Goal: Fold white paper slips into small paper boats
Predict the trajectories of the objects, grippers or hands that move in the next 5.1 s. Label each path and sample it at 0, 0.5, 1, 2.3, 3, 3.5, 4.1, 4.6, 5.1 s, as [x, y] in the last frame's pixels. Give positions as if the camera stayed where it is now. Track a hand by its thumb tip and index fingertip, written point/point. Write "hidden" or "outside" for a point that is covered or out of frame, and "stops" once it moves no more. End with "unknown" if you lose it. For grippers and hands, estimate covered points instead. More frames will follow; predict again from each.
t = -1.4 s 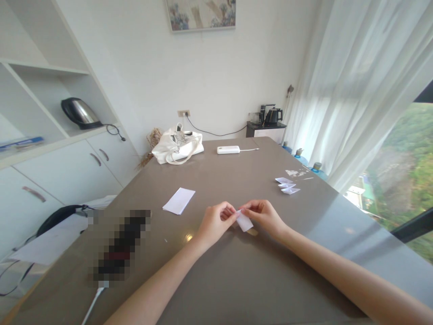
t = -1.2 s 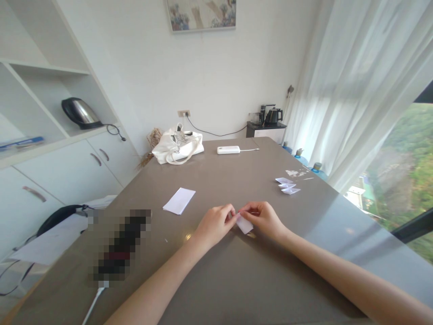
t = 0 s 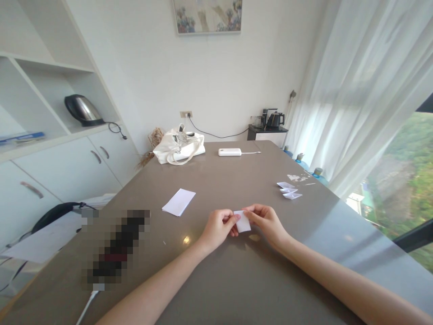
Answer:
small folded white paper slip: [242, 222] [243, 222] [240, 219] [237, 222] [237, 212] [239, 220] [242, 219] [243, 222] [244, 224]
left hand: [243, 215]/[237, 227] [244, 218]/[240, 233] [243, 219]/[239, 233] [234, 212]/[232, 229] [237, 215]/[234, 228] [235, 213]/[232, 227] [244, 221]/[239, 211] [239, 214]/[238, 215] [239, 217]/[239, 220]
right hand: [244, 211]/[243, 215] [245, 212]/[243, 214] [242, 217]/[241, 221] [240, 225]/[243, 235] [240, 219]/[244, 230] [244, 214]/[242, 220] [244, 214]/[241, 217] [243, 215]/[241, 219] [243, 215]/[243, 221]

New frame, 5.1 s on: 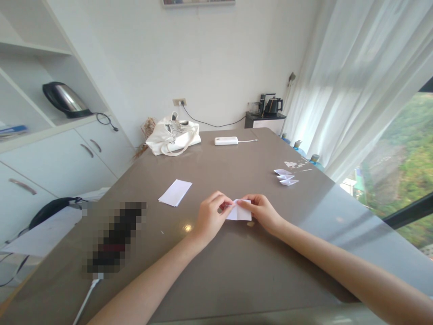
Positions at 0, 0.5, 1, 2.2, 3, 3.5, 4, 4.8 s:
small folded white paper slip: [239, 210] [241, 210] [242, 211] [243, 215] [245, 215] [248, 211] [240, 209] [236, 212]
left hand: [234, 204]/[234, 207] [239, 204]/[238, 208] [240, 207]/[236, 213] [242, 210]/[234, 217] [242, 210]/[237, 219] [238, 205]/[236, 216] [239, 204]/[237, 215] [237, 201]/[240, 209]
right hand: [238, 201]/[238, 208] [240, 200]/[240, 205] [239, 199]/[239, 207] [237, 203]/[239, 210] [239, 204]/[239, 209] [243, 200]/[244, 205] [242, 199]/[242, 198] [241, 211]/[236, 210]

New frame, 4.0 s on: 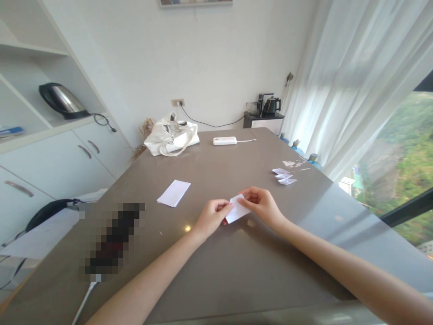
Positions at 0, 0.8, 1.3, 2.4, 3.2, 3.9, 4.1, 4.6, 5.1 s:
small folded white paper slip: [237, 209] [233, 212] [232, 211] [232, 211] [233, 214] [236, 216] [235, 218] [234, 222] [236, 212]
left hand: [236, 203]/[234, 214] [234, 201]/[237, 209] [234, 202]/[235, 210] [234, 202]/[235, 209] [232, 201]/[231, 206] [235, 205]/[233, 210] [235, 205]/[233, 210] [237, 205]/[234, 210] [232, 201]/[224, 216]
right hand: [239, 199]/[239, 197] [238, 211]/[233, 210] [237, 202]/[238, 205] [235, 206]/[237, 212] [233, 213]/[236, 219] [232, 216]/[234, 217] [232, 220]/[235, 221] [231, 223]/[235, 225] [233, 210]/[235, 214]

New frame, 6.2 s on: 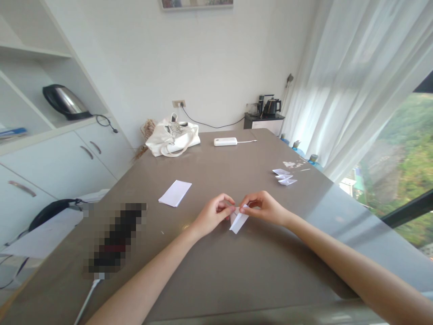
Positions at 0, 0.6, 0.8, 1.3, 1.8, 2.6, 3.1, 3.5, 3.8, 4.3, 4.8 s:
small folded white paper slip: [238, 218] [237, 208] [238, 207] [237, 207] [238, 209] [237, 201] [237, 197] [236, 200] [237, 202] [236, 206] [235, 206]
left hand: [236, 206]/[233, 205] [239, 208]/[236, 211] [238, 206]/[235, 207] [236, 206]/[237, 208] [239, 208]/[236, 208] [237, 208]/[234, 202] [235, 205]/[234, 194] [235, 203]/[236, 200] [234, 202]/[234, 204] stops
right hand: [240, 211]/[240, 213] [240, 209]/[241, 206] [239, 205]/[245, 208] [240, 200]/[242, 194] [237, 206]/[238, 194] [239, 210]/[238, 203] [240, 204]/[238, 196] [240, 202]/[239, 200] [240, 202]/[238, 202] [240, 201]/[237, 206] [240, 201]/[234, 203]

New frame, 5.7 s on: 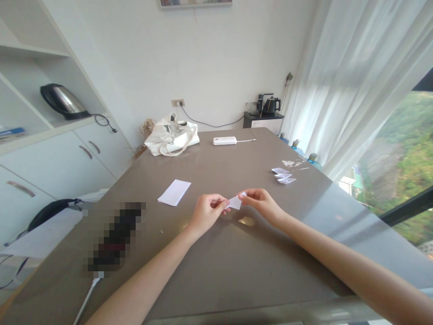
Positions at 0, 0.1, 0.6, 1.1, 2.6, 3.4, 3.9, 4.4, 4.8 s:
left hand: [232, 201]/[232, 207] [233, 202]/[232, 207] [237, 207]/[235, 209] [238, 206]/[233, 205] [234, 204]/[235, 200] [235, 205]/[240, 201] [232, 205]/[237, 205] stops
right hand: [239, 196]/[236, 203] [239, 199]/[238, 205] [237, 204]/[237, 200] [236, 204]/[237, 203] [240, 201]/[237, 204] [240, 200]/[236, 202] [241, 205]/[235, 202] [239, 200]/[236, 205] [236, 203]/[236, 209]

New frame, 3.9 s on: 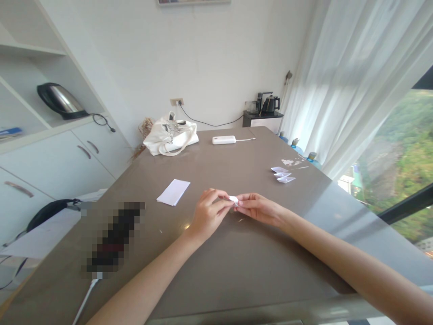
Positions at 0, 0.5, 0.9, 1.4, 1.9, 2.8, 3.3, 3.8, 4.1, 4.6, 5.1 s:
small folded white paper slip: [234, 200] [235, 203] [236, 208] [235, 208] [234, 211] [231, 206] [232, 206] [233, 205] [234, 206] [236, 209] [235, 213]
right hand: [239, 204]/[234, 201] [237, 199]/[235, 204] [235, 202]/[235, 208] [237, 205]/[237, 207] [236, 210]/[237, 211] [237, 210]/[234, 209] [235, 203]/[236, 207] [236, 201]/[236, 206] [235, 202]/[234, 208] [235, 205]/[235, 208] [234, 214]/[236, 213]

